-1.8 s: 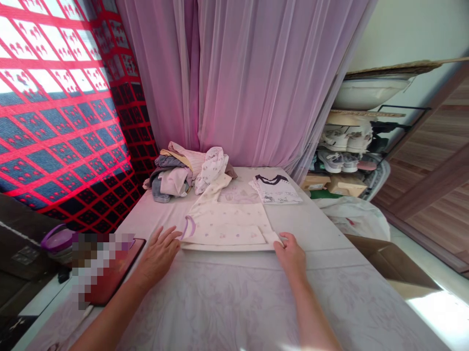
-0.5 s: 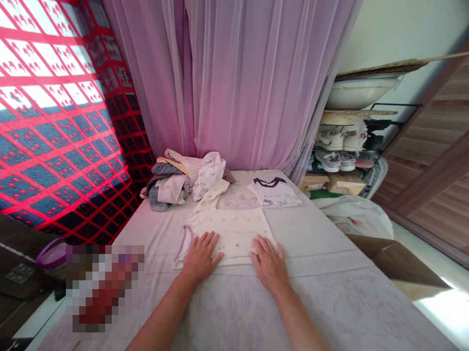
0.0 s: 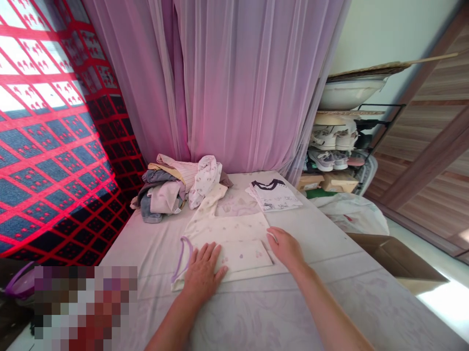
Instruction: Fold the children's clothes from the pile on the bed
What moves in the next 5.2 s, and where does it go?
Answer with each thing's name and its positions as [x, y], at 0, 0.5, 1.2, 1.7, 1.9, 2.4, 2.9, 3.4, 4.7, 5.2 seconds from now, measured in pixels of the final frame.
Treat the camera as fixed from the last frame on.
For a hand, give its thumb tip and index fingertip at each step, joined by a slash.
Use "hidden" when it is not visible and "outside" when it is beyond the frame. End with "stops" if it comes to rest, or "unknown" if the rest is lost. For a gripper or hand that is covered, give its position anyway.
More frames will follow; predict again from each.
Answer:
cream child's shirt with purple collar: [229, 244] [228, 247] [228, 251] [228, 253] [227, 253] [225, 253] [225, 254] [223, 255] [232, 253] [234, 253]
left hand: [224, 267]/[220, 247] [197, 217]/[193, 214] [198, 226]/[191, 227] [193, 236]/[190, 235] [181, 232]/[179, 227] [180, 244]/[188, 240] [192, 233]/[193, 238] [191, 237]/[188, 233] [224, 264]/[227, 261] [222, 246]/[226, 237]
right hand: [269, 235]/[264, 230] [262, 216]/[256, 210] [275, 231]/[267, 230] [277, 240]/[266, 236] [275, 240]/[265, 234] [273, 242]/[265, 241] [258, 235]/[251, 235] [243, 237]/[242, 243] [259, 252]/[252, 250] [257, 241]/[255, 238]

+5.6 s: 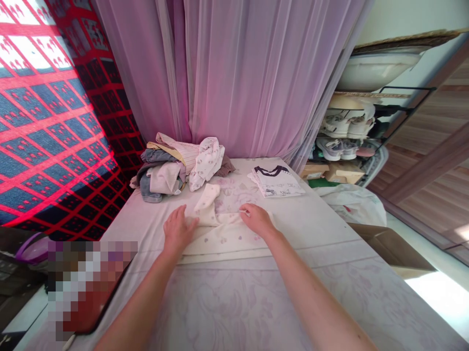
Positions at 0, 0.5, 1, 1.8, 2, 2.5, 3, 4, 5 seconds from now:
left hand: [196, 218]/[190, 208] [203, 215]/[207, 214] [193, 224]/[198, 223] [196, 248]/[209, 231] [207, 255]/[217, 238] [202, 229]/[203, 227] [202, 216]/[201, 216] [220, 227]/[219, 231] [206, 225]/[198, 215]
right hand: [242, 213]/[239, 210] [215, 206]/[203, 200] [225, 220]/[224, 216] [245, 255]/[240, 254] [224, 259]/[224, 260] [253, 206]/[248, 205] [260, 216]/[262, 208] [259, 214]/[258, 207] [246, 224]/[247, 213]

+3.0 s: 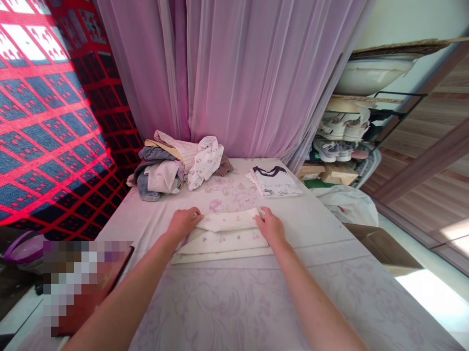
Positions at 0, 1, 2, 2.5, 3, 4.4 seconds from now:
left hand: [201, 215]/[200, 216] [219, 226]/[217, 231] [205, 224]/[196, 214] [224, 234]/[220, 220] [203, 245]/[203, 232] [234, 247]/[228, 226]
right hand: [258, 215]/[260, 208] [258, 214]/[256, 206] [245, 223]/[246, 213] [245, 224]/[245, 213] [266, 235]/[264, 226] [272, 231]/[275, 237]

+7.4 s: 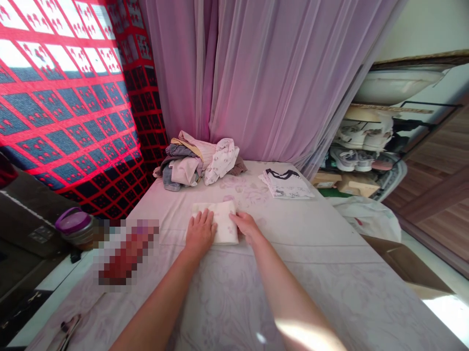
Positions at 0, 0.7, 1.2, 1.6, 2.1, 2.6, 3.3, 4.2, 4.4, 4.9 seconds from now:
cream child's shirt with purple collar: [220, 221] [232, 208] [236, 219] stops
left hand: [215, 224]/[215, 213] [203, 226]/[199, 215] [223, 230]/[220, 220] [222, 227]/[221, 224] [232, 210]/[229, 202] [229, 212]/[224, 202] [217, 224]/[214, 215] [219, 230]/[216, 225] stops
right hand: [229, 215]/[228, 214] [240, 226]/[230, 216] [255, 225]/[258, 220] [257, 227]/[254, 223] [238, 212]/[239, 205] [237, 213]/[239, 205] [245, 227]/[245, 217] [253, 232]/[256, 234] stops

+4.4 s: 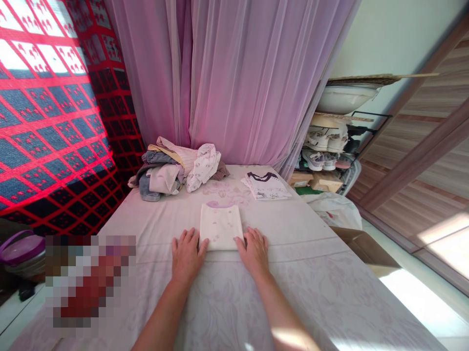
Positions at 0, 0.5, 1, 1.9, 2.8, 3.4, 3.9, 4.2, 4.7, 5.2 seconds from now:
cream child's shirt with purple collar: [221, 226] [221, 226] [221, 226] [218, 227] [232, 175] [234, 230] [232, 229] [235, 231] [238, 227] [239, 223]
left hand: [205, 241]/[201, 235] [204, 241]/[202, 235] [204, 241]/[203, 235] [210, 245]/[219, 240] [197, 201]/[198, 196] [185, 244]/[197, 239] [206, 243]/[206, 242] [217, 256]/[212, 258] [212, 235]/[216, 226] [209, 189]/[208, 190]
right hand: [239, 238]/[241, 241] [239, 239]/[241, 242] [239, 238]/[240, 241] [217, 211]/[223, 205] [253, 156]/[248, 155] [273, 221]/[271, 220] [249, 239]/[246, 240] [253, 248]/[250, 243] [271, 235]/[266, 233] [279, 235]/[273, 234]

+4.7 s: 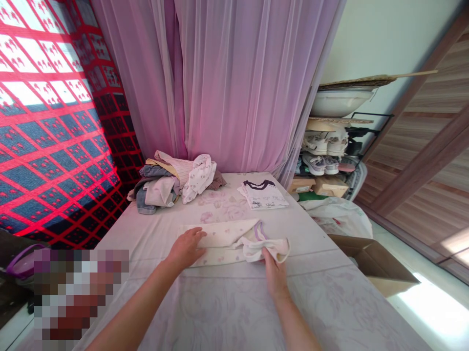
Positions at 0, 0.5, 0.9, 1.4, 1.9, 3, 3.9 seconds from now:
left hand: [203, 249]/[207, 240] [201, 201]/[201, 203] [206, 245]/[208, 243] [192, 279]/[192, 280] [186, 259]/[184, 265] [183, 264]/[178, 269] [184, 256]/[179, 258]
right hand: [262, 249]/[258, 247] [270, 249]/[265, 248] [278, 250]/[274, 249] [295, 267]/[289, 261] unknown

